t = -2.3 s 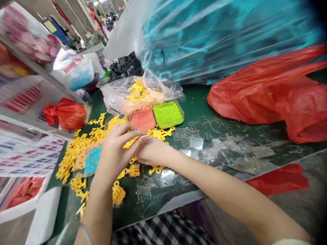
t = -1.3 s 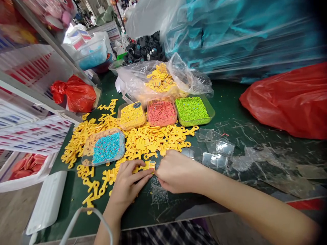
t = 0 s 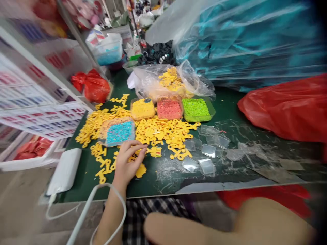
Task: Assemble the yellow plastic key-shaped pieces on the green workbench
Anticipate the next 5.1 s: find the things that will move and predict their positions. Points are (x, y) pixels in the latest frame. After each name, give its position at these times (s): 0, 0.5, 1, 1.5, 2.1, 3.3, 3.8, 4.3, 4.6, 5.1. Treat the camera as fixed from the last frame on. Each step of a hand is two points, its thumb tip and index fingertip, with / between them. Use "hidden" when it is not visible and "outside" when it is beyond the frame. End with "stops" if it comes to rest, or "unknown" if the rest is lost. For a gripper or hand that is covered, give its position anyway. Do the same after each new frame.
small clear plastic cover: hidden hidden hidden hidden hidden hidden (204, 129) (187, 127) (172, 140) (162, 143)
left hand: (143, 149)/(147, 148) (151, 167)/(148, 166) (143, 161)/(140, 154) (136, 134)/(138, 134) (144, 141)/(146, 143) (144, 140)/(146, 136) (141, 135)/(143, 128) (139, 135)/(140, 128) (147, 141)/(150, 135) (154, 147)/(156, 142)

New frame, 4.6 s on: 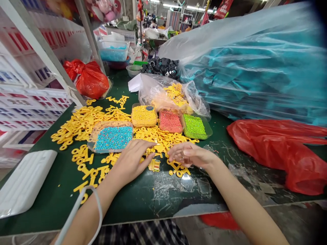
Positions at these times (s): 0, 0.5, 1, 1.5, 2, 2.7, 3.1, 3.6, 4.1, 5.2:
yellow key-shaped piece with bead-filled slots: (154, 165) hidden hidden hidden hidden (153, 164) (153, 165) (152, 166) (152, 167) (160, 166)
small clear plastic cover: (184, 157) (169, 158) (163, 164) (162, 159) (160, 161) (155, 165) (155, 166) (154, 166) (154, 167) (160, 166)
left hand: (154, 154)/(156, 147) (162, 162)/(162, 156) (161, 162)/(158, 169) (162, 165)/(156, 150) (158, 166)/(160, 152) (157, 173)/(154, 158) (155, 175)/(155, 159) (152, 170)/(153, 161) (154, 169)/(152, 162) (164, 173)/(161, 158)
right hand: (183, 155)/(168, 156) (166, 158)/(159, 159) (159, 166)/(166, 169) (161, 156)/(164, 157) (160, 161)/(164, 166) (160, 172)/(160, 158) (160, 170)/(159, 161) (158, 171)/(159, 163) (157, 172)/(160, 166) (159, 164)/(164, 169)

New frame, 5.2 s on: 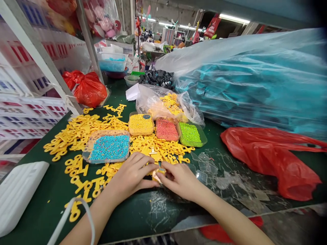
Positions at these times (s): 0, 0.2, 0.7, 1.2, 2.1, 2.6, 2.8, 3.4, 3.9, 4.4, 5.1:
yellow key-shaped piece with bead-filled slots: (158, 176) (158, 175) (171, 150) (169, 96) stops
small clear plastic cover: (157, 176) (160, 168) (165, 151) hidden hidden hidden hidden hidden hidden hidden hidden
left hand: (162, 183)/(158, 168) (162, 183)/(159, 169) (136, 182)/(139, 178) (141, 175)/(143, 176) (146, 172)/(141, 180) (149, 184)/(141, 190) (146, 180)/(140, 187) (159, 166)/(158, 165) (159, 166)/(158, 167) (159, 170)/(155, 178) (163, 180)/(158, 187)
right hand: (157, 174)/(162, 179) (157, 172)/(166, 179) (161, 146)/(170, 151) (175, 98)/(176, 103) (162, 124)/(165, 124) (163, 126)/(165, 127) (160, 136)/(162, 139) (160, 167)/(158, 168) (164, 166)/(162, 167) (163, 174)/(163, 175) (162, 183)/(162, 182)

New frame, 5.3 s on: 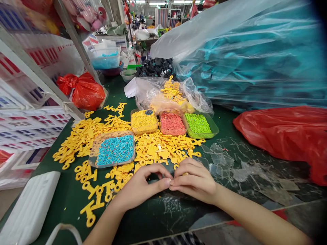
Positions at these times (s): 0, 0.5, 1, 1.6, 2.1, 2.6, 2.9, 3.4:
left hand: (173, 181)/(170, 184) (165, 173)/(162, 175) (163, 174)/(159, 172) (169, 176)/(170, 176) (172, 180)/(171, 184) (164, 170)/(163, 175) (164, 168)/(165, 168) (158, 165)/(157, 167)
right hand: (173, 188)/(170, 184) (170, 182)/(170, 180) (170, 177)/(171, 179) (172, 177)/(172, 179) (172, 183)/(173, 183) (177, 165)/(166, 163) (174, 150)/(158, 164) (177, 154)/(161, 157)

